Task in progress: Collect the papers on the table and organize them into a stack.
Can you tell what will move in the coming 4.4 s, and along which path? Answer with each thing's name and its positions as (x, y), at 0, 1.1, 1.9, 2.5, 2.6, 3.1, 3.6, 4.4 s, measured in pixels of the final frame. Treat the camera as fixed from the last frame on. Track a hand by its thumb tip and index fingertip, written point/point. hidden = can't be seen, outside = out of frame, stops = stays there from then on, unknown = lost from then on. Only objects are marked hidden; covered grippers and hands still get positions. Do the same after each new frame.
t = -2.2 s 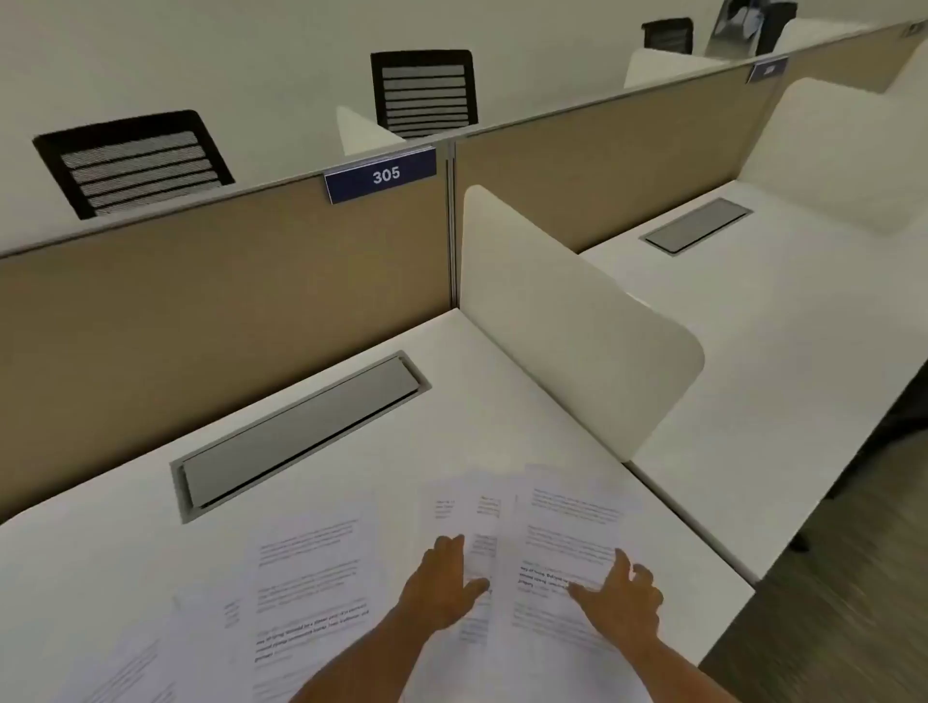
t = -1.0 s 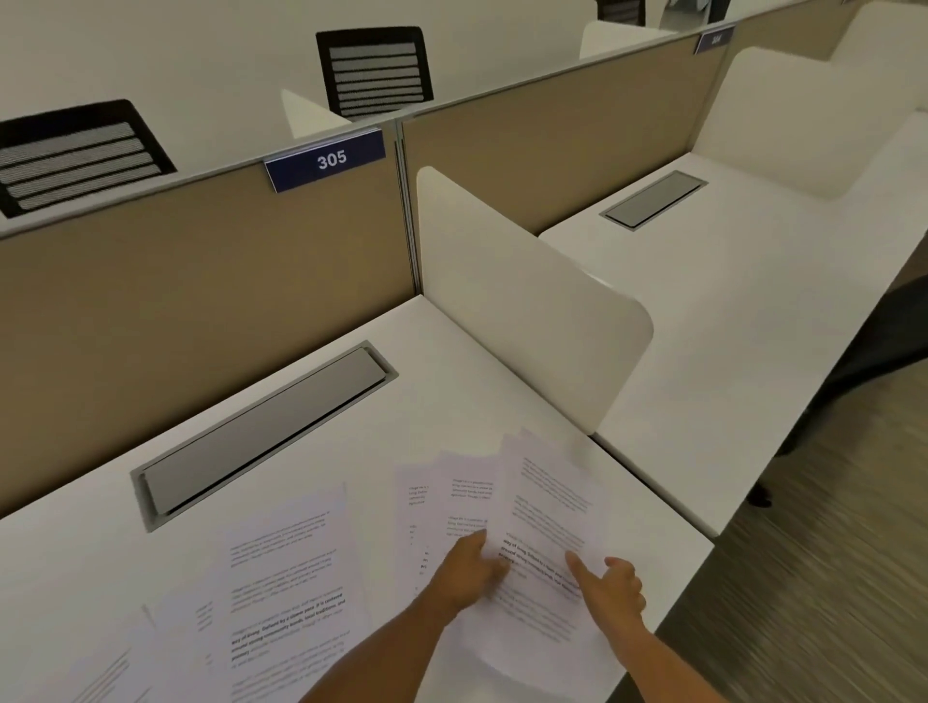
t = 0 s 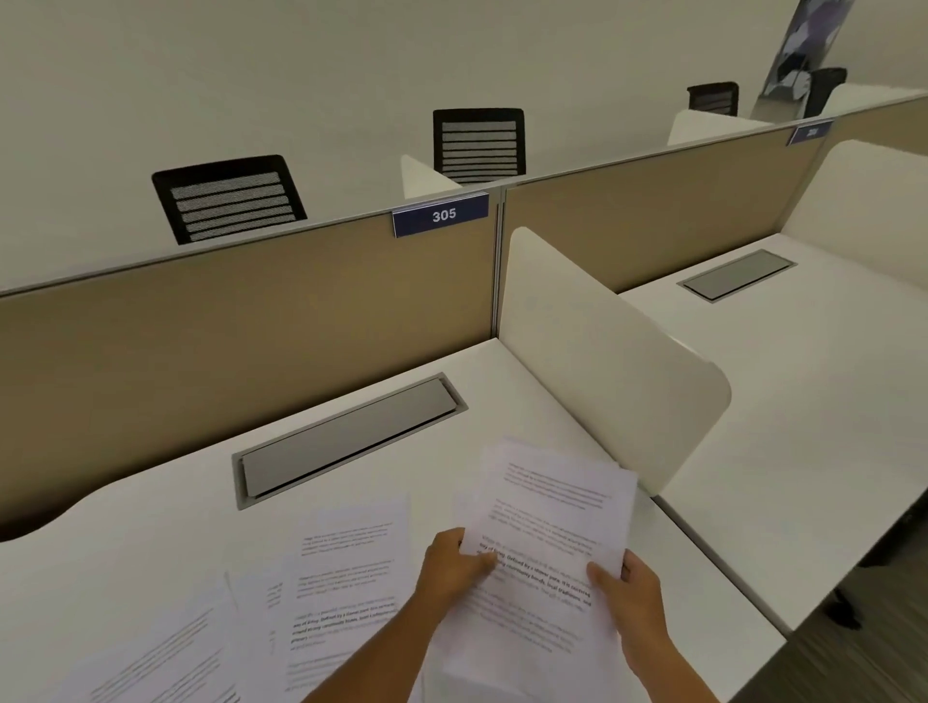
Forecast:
stack of printed papers: (539, 568) (516, 586) (516, 592) (429, 606) (404, 611) (353, 623) (351, 604) (359, 605)
left hand: (503, 555)/(491, 547) (485, 574)/(444, 557) (482, 583)/(483, 549) (382, 604)/(373, 574) (352, 606)/(340, 578) (300, 638)/(294, 620) (296, 619)/(290, 602) (306, 615)/(288, 607)
right hand: (590, 570)/(589, 549) (548, 592)/(577, 565) (538, 580)/(548, 581) (468, 609)/(476, 579) (443, 603)/(452, 567) (393, 621)/(391, 604) (386, 593)/(377, 592) (393, 602)/(406, 577)

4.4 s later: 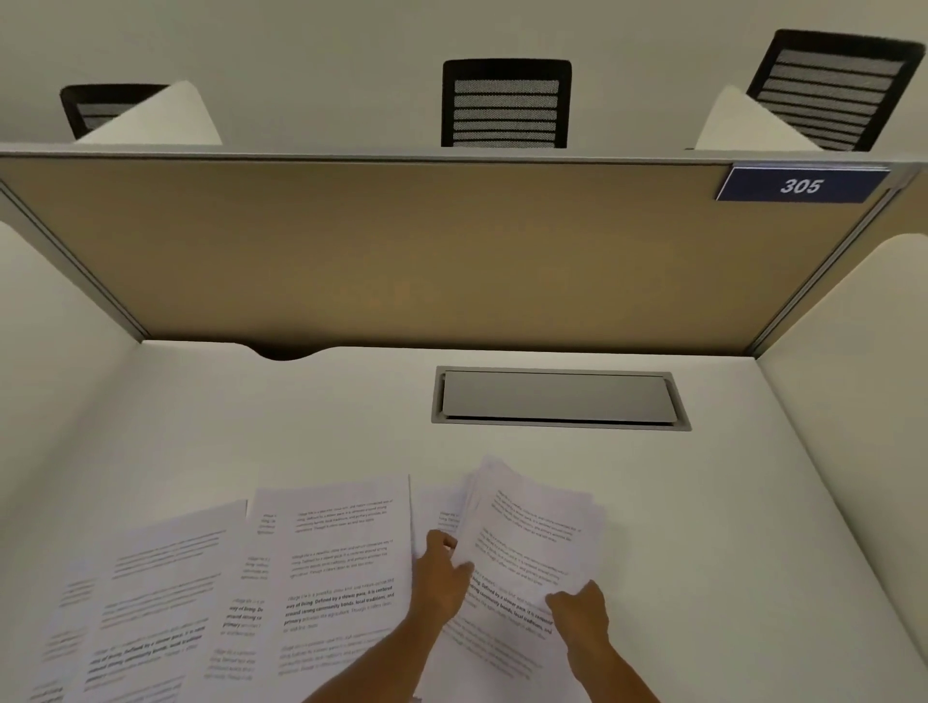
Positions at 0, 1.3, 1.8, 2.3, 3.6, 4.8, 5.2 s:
stack of printed papers: (518, 587) (383, 642) (340, 618) (344, 614) (384, 638) (501, 598) (498, 615)
left hand: (469, 565)/(455, 546) (340, 624)/(330, 587) (294, 615)/(300, 586) (290, 605)/(286, 591) (327, 636)/(331, 607) (457, 591)/(474, 562) (450, 587)/(458, 557)
right hand: (554, 607)/(570, 586) (436, 636)/(433, 607) (388, 614)/(376, 603) (386, 597)/(397, 575) (448, 638)/(443, 599) (554, 599)/(558, 574) (543, 602)/(542, 581)

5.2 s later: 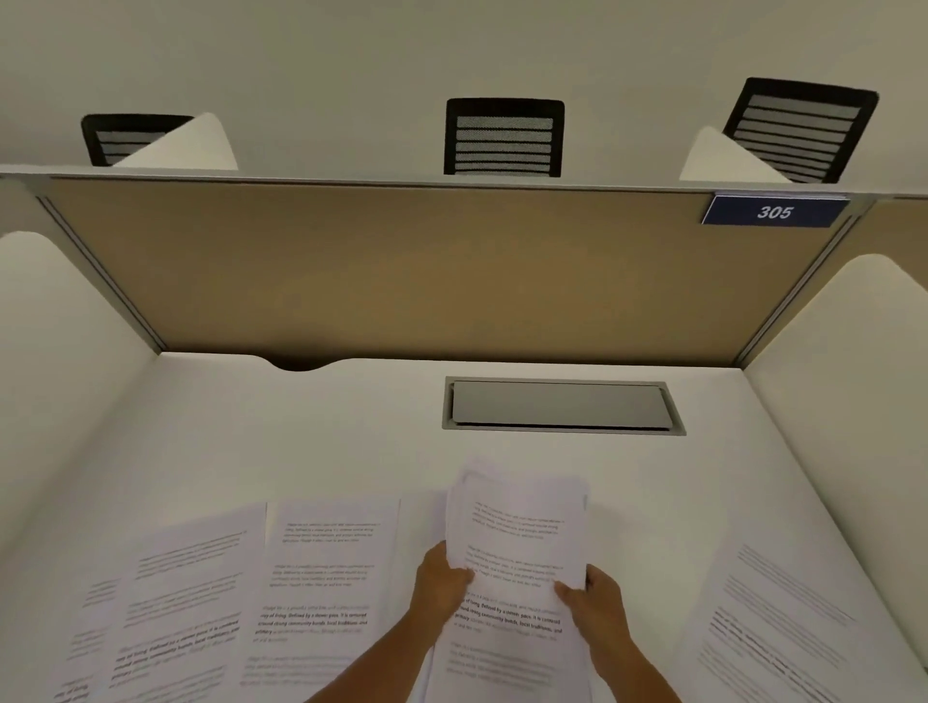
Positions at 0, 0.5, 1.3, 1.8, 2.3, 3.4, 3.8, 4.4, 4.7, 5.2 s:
stack of printed papers: (515, 602) (499, 602) (495, 612) (598, 647) (737, 659) (759, 696) outside (485, 691) (352, 656) (312, 617)
left hand: (470, 576)/(475, 550) (464, 580)/(438, 559) (464, 597)/(471, 575) (567, 599)/(575, 577) (699, 604)/(709, 593) (736, 659)/(706, 620) (702, 696)/(704, 667) (448, 669)/(439, 636) (310, 620)/(309, 594) (268, 586)/(275, 570)
right hand: (556, 589)/(555, 570) (532, 585)/(550, 562) (533, 608)/(549, 593) (652, 644)/(651, 635) (800, 681)/(790, 659) outside outside (534, 662)/(533, 640) (398, 612)/(403, 591) (360, 607)/(354, 591)

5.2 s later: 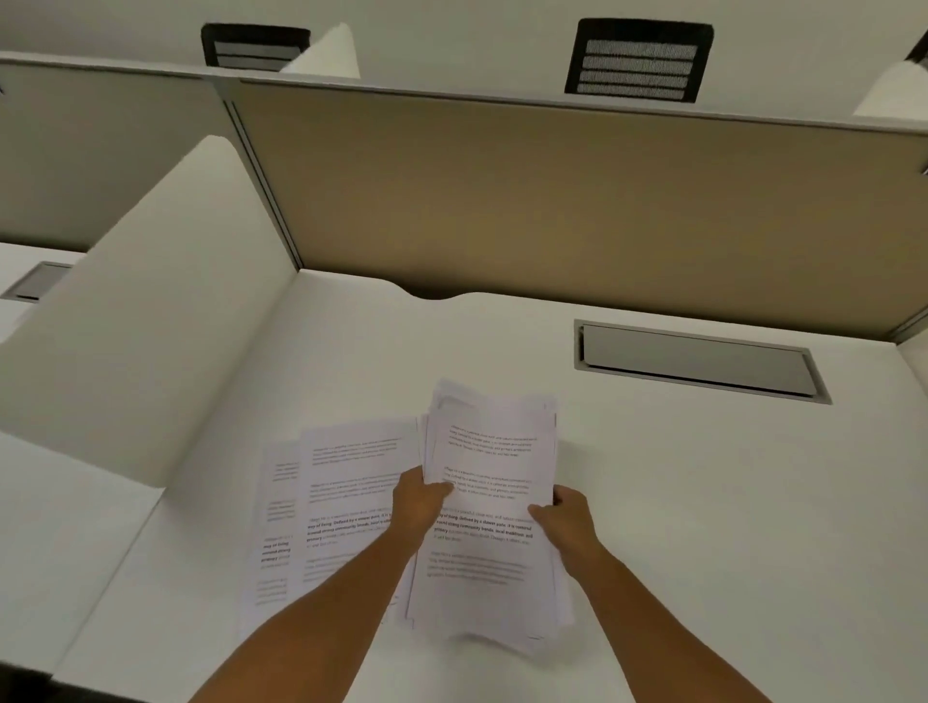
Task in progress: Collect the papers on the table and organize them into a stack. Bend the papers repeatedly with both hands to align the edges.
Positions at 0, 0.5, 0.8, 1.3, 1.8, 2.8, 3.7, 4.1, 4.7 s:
stack of printed papers: (489, 517) (483, 535) (480, 532) (475, 537) (395, 537) (357, 545) (351, 561) (351, 554) (409, 512)
printed paper sheet: (273, 539) (273, 539) (273, 539) (273, 539) (273, 539) (269, 495) hidden hidden hidden
left hand: (449, 485)/(451, 473) (443, 507)/(425, 491) (446, 500)/(424, 486) (436, 509)/(429, 488) (355, 519)/(347, 505) (312, 531)/(287, 524) (304, 546)/(258, 531) (316, 550)/(314, 530) (355, 523)/(359, 491)
right hand: (532, 516)/(523, 501) (508, 522)/(533, 511) (503, 526)/(526, 509) (507, 527)/(508, 512) (432, 512)/(429, 513) (399, 512)/(412, 497) (381, 539)/(384, 526) (378, 530)/(379, 508) (448, 498)/(452, 473)

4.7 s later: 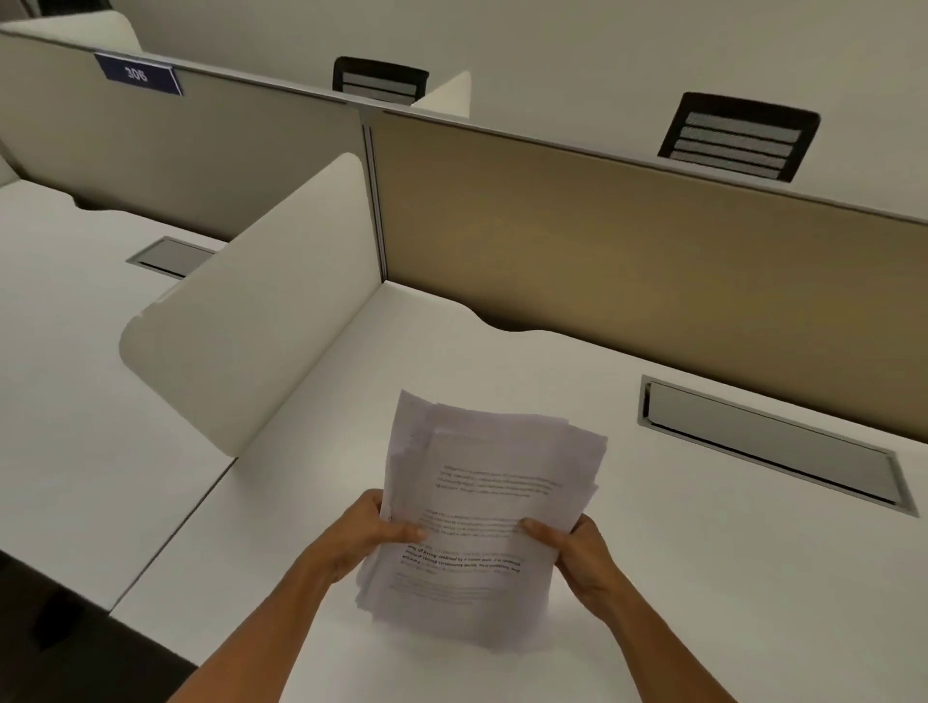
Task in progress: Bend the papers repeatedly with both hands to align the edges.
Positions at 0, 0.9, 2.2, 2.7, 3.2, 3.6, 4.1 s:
stack of printed papers: (478, 533) (704, 673) (695, 659) (696, 677) (684, 656) (682, 651) (675, 639)
left hand: (430, 531)/(434, 501) (637, 640)/(649, 602) (656, 641)/(643, 591) (659, 659)/(649, 604) (639, 641)/(634, 596) (630, 627)/(627, 601) (624, 594)/(622, 581)
right hand: (518, 528)/(521, 504) (760, 676)/(762, 637) (741, 667)/(748, 628) (730, 669)/(733, 636) (725, 670)/(745, 635) (727, 664)/(734, 631) (721, 651)/(727, 670)

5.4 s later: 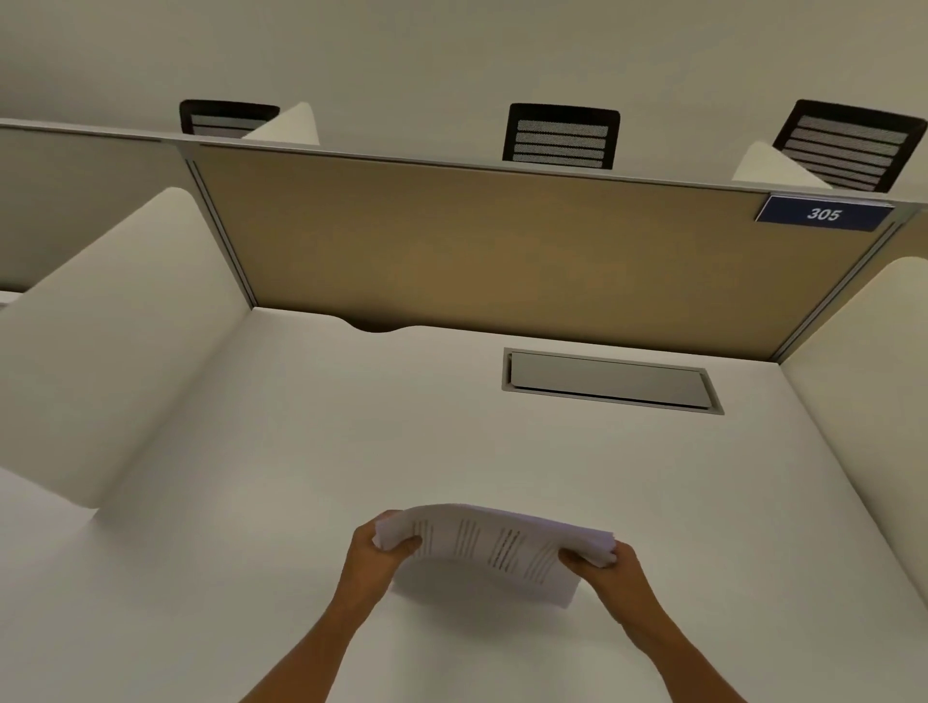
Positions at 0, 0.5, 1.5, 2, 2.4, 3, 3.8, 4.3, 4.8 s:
stack of printed papers: (490, 548) (491, 552) (488, 539) (488, 534) (492, 538) (483, 532) (509, 511) (498, 526) (497, 525)
left hand: (414, 541)/(419, 525) (423, 553)/(418, 529) (429, 547)/(425, 536) (426, 541)/(430, 528) (429, 551)/(430, 531) (414, 504)/(403, 486) (485, 470)/(489, 466) (459, 486)/(458, 477) (465, 504)/(463, 493)
right hand: (563, 554)/(558, 537) (554, 558)/(559, 541) (546, 554)/(550, 534) (544, 556)/(552, 541) (549, 560)/(554, 544) (551, 543)/(561, 556) (540, 478)/(533, 470) (550, 517)/(546, 501) (538, 517)/(536, 497)

